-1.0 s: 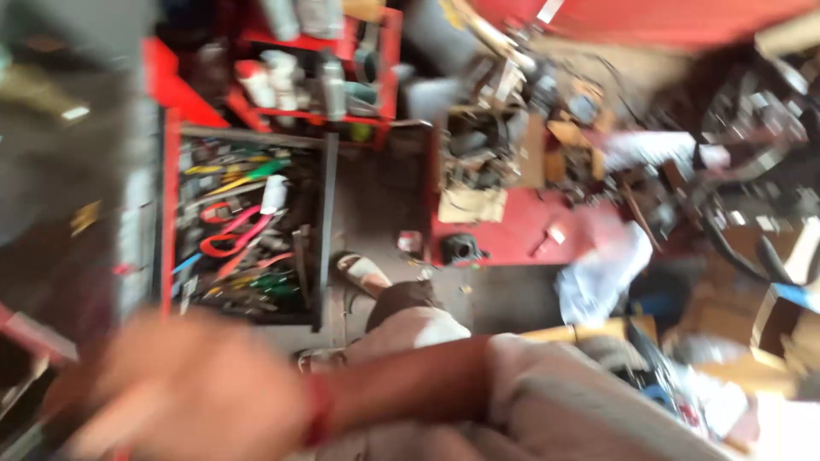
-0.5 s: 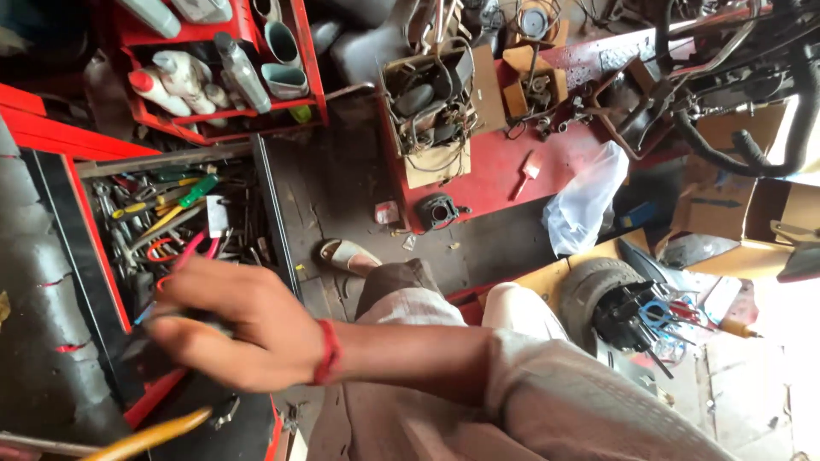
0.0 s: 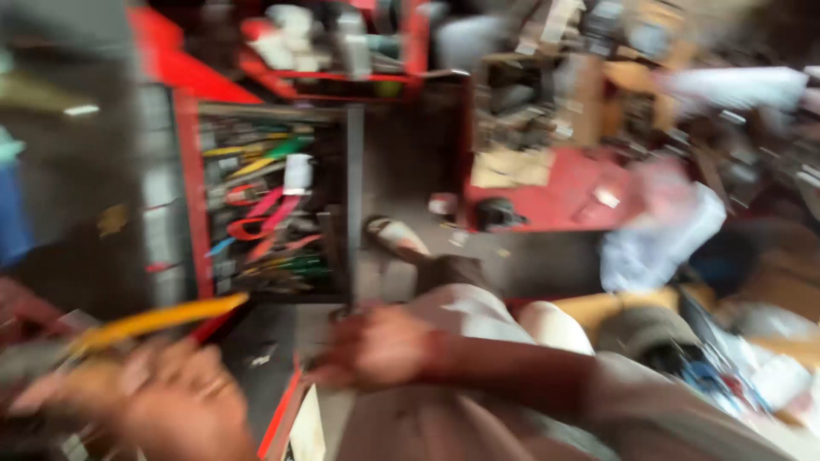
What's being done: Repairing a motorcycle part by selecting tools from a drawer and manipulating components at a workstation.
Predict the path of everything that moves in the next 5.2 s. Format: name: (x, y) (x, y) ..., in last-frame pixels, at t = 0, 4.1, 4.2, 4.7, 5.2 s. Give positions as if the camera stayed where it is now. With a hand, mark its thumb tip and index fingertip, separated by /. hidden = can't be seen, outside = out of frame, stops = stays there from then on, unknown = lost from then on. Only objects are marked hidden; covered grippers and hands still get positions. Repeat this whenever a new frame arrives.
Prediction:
yellow-handled pliers: (102, 346) outside outside outside outside
left hand: (82, 379)/(151, 375) outside outside outside outside

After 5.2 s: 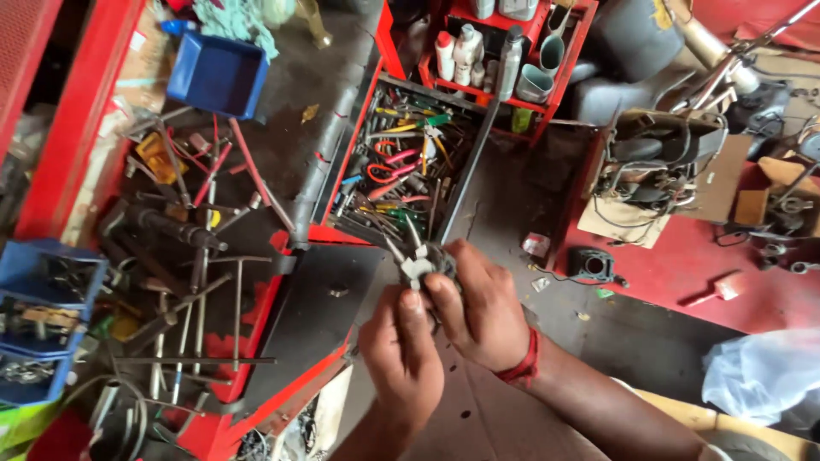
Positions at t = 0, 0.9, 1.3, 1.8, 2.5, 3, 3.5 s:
yellow-handled pliers: (416, 271) (249, 396) (254, 345) (322, 292) (322, 257) (363, 246) (405, 148)
small dark metal motorcycle part: (442, 269) (317, 427) (328, 353) (346, 241) (375, 196) (457, 234) (599, 184)
left hand: (409, 295)/(427, 307) (228, 420)/(264, 424) (301, 360)/(277, 341) (315, 297)/(320, 292) (306, 285)/(315, 280) (355, 259)/(368, 252) (413, 151)/(404, 153)
right hand: (434, 278)/(430, 263) (311, 436)/(326, 423) (330, 369)/(333, 350) (361, 226)/(341, 226) (362, 190)/(361, 186) (455, 238)/(446, 220) (580, 189)/(588, 183)

